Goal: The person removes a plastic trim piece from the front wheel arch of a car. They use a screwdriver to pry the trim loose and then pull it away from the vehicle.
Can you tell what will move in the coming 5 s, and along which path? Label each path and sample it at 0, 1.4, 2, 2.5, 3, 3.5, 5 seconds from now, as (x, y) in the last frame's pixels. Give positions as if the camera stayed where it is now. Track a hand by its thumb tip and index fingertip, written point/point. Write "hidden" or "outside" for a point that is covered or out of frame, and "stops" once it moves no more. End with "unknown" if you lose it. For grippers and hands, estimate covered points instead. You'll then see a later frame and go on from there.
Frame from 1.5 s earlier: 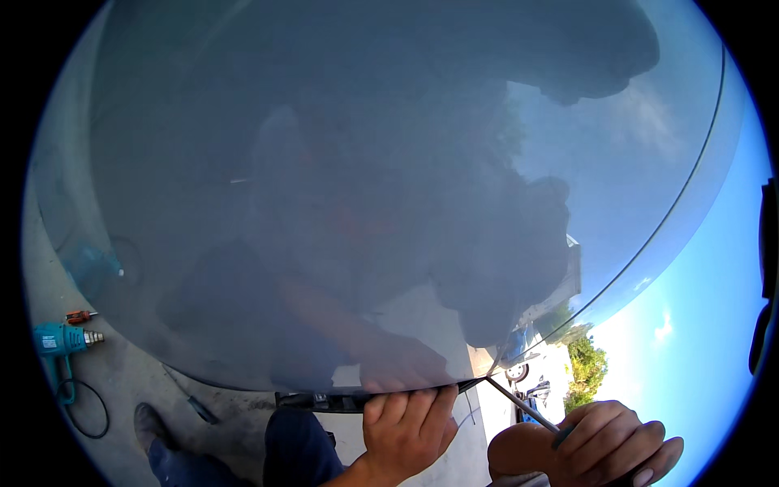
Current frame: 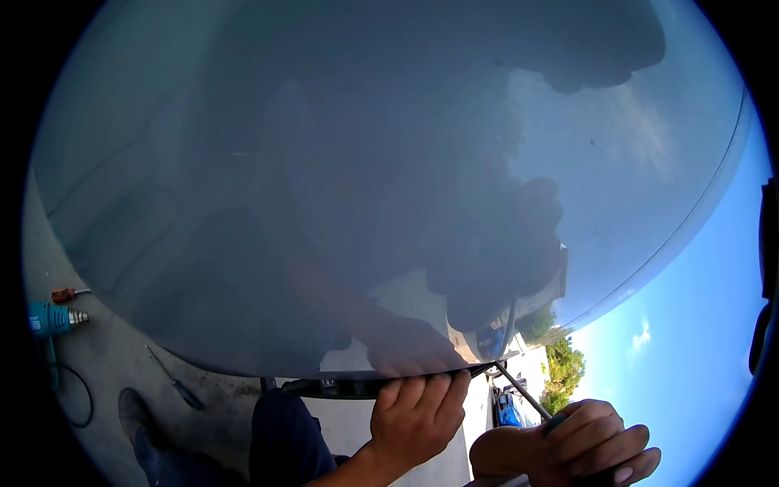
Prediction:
black plastic wheel arch trim: (365, 388) (365, 391) (437, 377) (451, 376) (413, 388) (410, 339) (408, 259)
green and black screwdriver: (554, 424) (574, 404) (590, 390) (602, 399) (587, 401) (420, 421) (331, 404)
left hand: (454, 395)/(459, 372) (446, 399)/(457, 376) (444, 407)/(454, 385) (432, 413)/(450, 386) (381, 422)/(394, 400) (319, 427)/(303, 409) (329, 428)/(314, 409)
right hand: outside/(624, 473) (652, 461)/(652, 421) (658, 439)/(648, 399) (632, 460)/(629, 411) (646, 432)/(637, 407) (445, 410)/(413, 404) (334, 411)/(332, 388)

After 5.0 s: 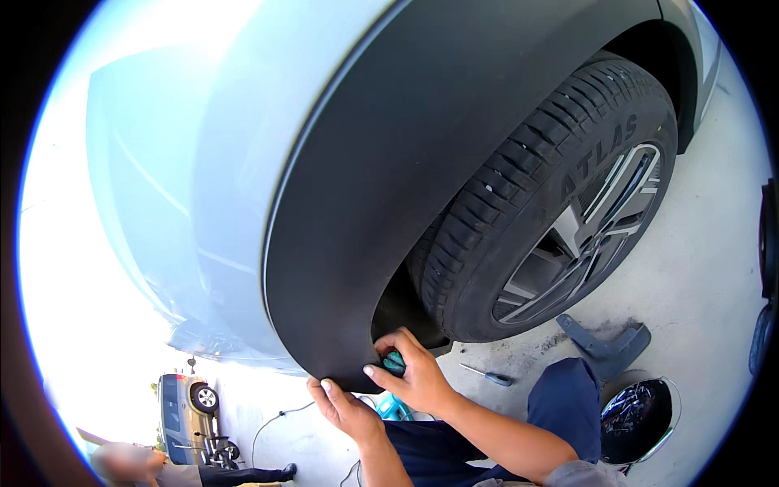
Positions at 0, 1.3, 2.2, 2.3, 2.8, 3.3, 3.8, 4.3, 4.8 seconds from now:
black plastic wheel arch trim: (402, 152) (350, 298) (350, 354) (348, 352) (348, 352) (343, 352) (340, 353) (279, 320) (289, 320)
green and black screwdriver: (392, 363) (500, 422) (154, 391) (168, 365) (175, 357) (171, 351) (165, 346) (172, 349) (163, 357)
left hand: (322, 382)/(325, 371) (355, 369)/(326, 341) (320, 357)/(300, 321) (317, 352)/(294, 315) (307, 356)/(274, 310) (303, 348)/(276, 313) (301, 355)/(274, 321) (310, 364)/(288, 328) (322, 374)/(294, 339)
right hand: (371, 370)/(379, 350) (496, 400)/(496, 403) (124, 424)/(114, 414) (133, 399)/(127, 387) (167, 378)/(155, 350) (165, 370)/(157, 344) (151, 363)/(145, 330) (166, 370)/(176, 345) (155, 384)/(150, 342)

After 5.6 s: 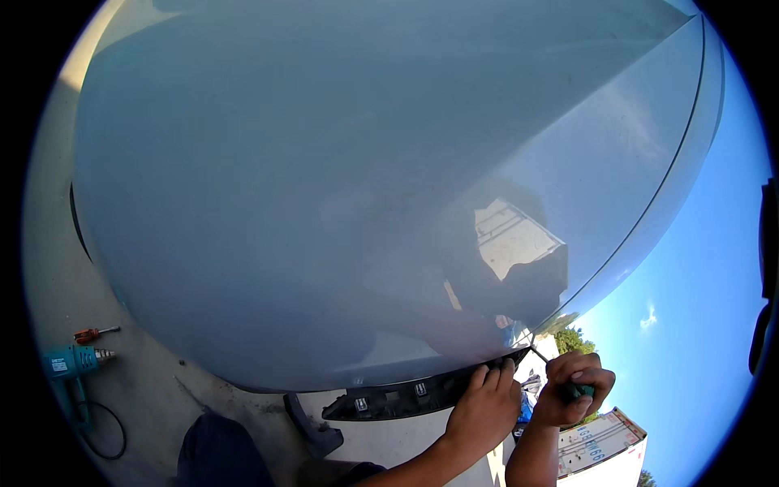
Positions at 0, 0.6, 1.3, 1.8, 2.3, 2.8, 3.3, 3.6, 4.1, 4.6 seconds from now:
black plastic wheel arch trim: (438, 392) (445, 396) (441, 398) (433, 399) (444, 418) (440, 406) (454, 386) (462, 382) (462, 396) (464, 399)
green and black screwdriver: (568, 385) (557, 398) (548, 393) (549, 395) (540, 395) (584, 369) (575, 355) (571, 357) (559, 352) (615, 403)
left hand: (514, 398)/(505, 388) (513, 402)/(509, 393) (511, 405)/(507, 396) (499, 407)/(497, 396) (512, 422)/(509, 410) (503, 421)/(498, 403) (485, 420)/(492, 398) (405, 427)/(410, 400) (413, 456)/(417, 431) (420, 462)/(426, 438)
right hand: (586, 404)/(579, 377) (564, 419)/(569, 390) (557, 410)/(558, 379) (567, 412)/(570, 381) (544, 402)/(531, 388) (606, 375)/(587, 356) (579, 360)/(564, 341) (567, 356)/(559, 344) (538, 347)/(560, 335) (594, 438)/(622, 380)

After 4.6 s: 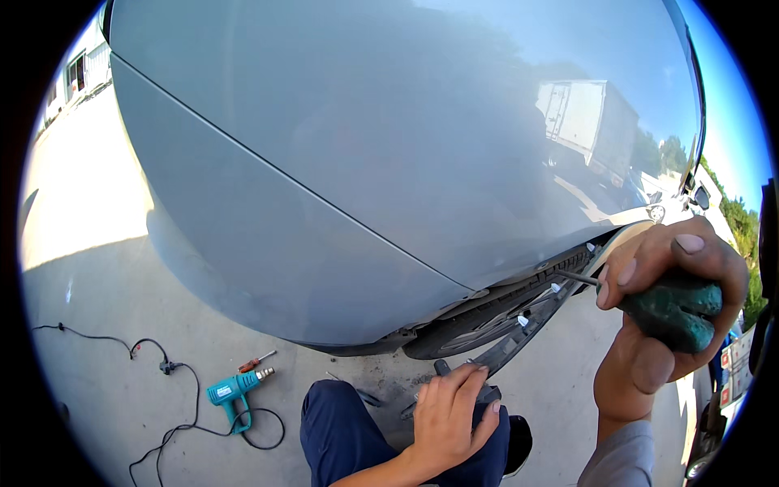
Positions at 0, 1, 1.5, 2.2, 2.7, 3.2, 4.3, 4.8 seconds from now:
black plastic wheel arch trim: (536, 317) (485, 240) (448, 238) (530, 186) (484, 167) (542, 292) (537, 298) (529, 295)
green and black screwdriver: (639, 298) (430, 431) (427, 438) stops
blue-gray handled socket driver: (360, 392) (360, 392) (360, 392) (346, 398) (353, 409) (457, 404) (440, 396) (438, 394)
left hand: (492, 402)/(483, 370) (414, 366)/(402, 340) (425, 358)/(397, 306) (425, 370)/(401, 313) (368, 354)/(379, 327) (425, 371)/(437, 370) (426, 380)/(433, 367) (428, 382)/(433, 368)
right hand: (633, 386)/(682, 237) (454, 433)/(451, 437) (352, 413)/(353, 409) (336, 422)/(335, 420) (341, 424)/(349, 421) (474, 432)/(466, 421) (456, 432)/(452, 416) (461, 431)/(446, 416)

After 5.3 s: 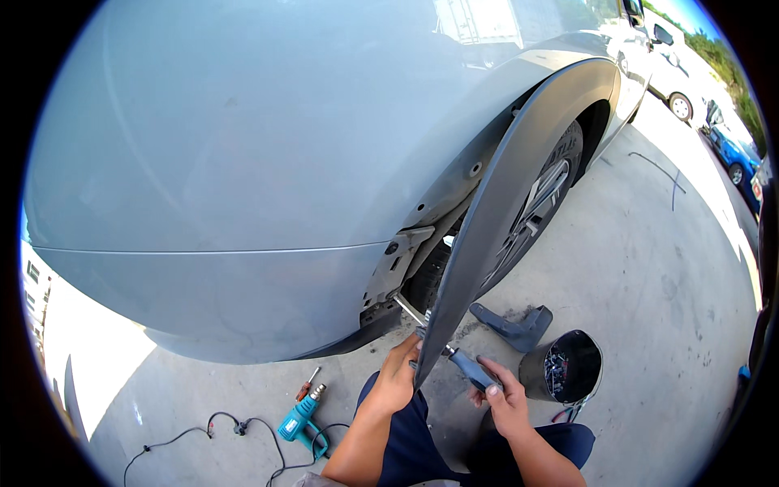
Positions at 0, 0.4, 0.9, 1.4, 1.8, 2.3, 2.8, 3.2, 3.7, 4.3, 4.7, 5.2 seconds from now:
black plastic wheel arch trim: (502, 195) (502, 196) (503, 196) (499, 199) (498, 199) (497, 201) (490, 174) (452, 163) (449, 147) (503, 189) (520, 184) (511, 191)
left hand: (417, 348)/(437, 336) (418, 348)/(439, 337) (420, 345)/(442, 335) (415, 349)/(441, 334) (414, 347)/(444, 335) (414, 344)/(447, 338) (421, 346)/(443, 333) (413, 338)/(424, 329) (413, 333)/(423, 327) (416, 347)/(442, 335) (428, 335)/(442, 324) (420, 334)/(437, 329)
right hand: (486, 389)/(479, 368) (477, 397)/(481, 366) (491, 393)/(475, 374) (479, 394)/(490, 360) (483, 391)/(486, 362) (484, 391)/(490, 363) (489, 391)/(486, 365) (473, 398)/(465, 372) (474, 393)/(471, 366) (503, 382)/(487, 372) (516, 373)/(496, 369) (491, 382)/(494, 365)

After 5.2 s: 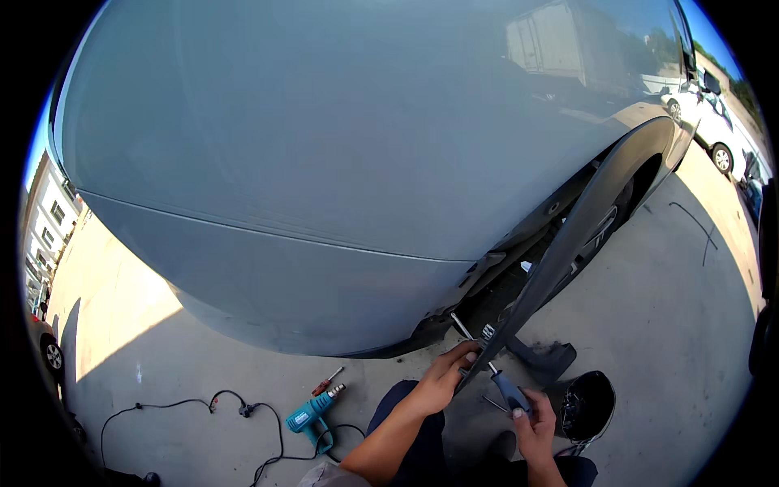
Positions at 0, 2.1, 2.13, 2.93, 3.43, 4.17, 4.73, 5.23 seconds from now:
black plastic wheel arch trim: (575, 231) (572, 235) (570, 235) (575, 240) (582, 242) (595, 248) (589, 248) (578, 243)
blue-gray handled socket driver: (497, 374) (496, 376) (495, 377) (498, 378) (523, 393) hidden hidden hidden
left hand: (469, 352)/(482, 349) (468, 355)/(483, 352) (467, 355)/(482, 354) (469, 355)/(482, 353) (466, 344)/(482, 343) (478, 381)/(493, 385) (469, 378)/(487, 384) (453, 372)/(474, 359)
right hand: (518, 408)/(523, 392) (521, 416)/(514, 400) (521, 413)/(516, 397) (513, 408)/(522, 391) (546, 400)/(535, 402) (452, 320)/(465, 316) (452, 315)/(462, 319) (455, 324)/(466, 320)

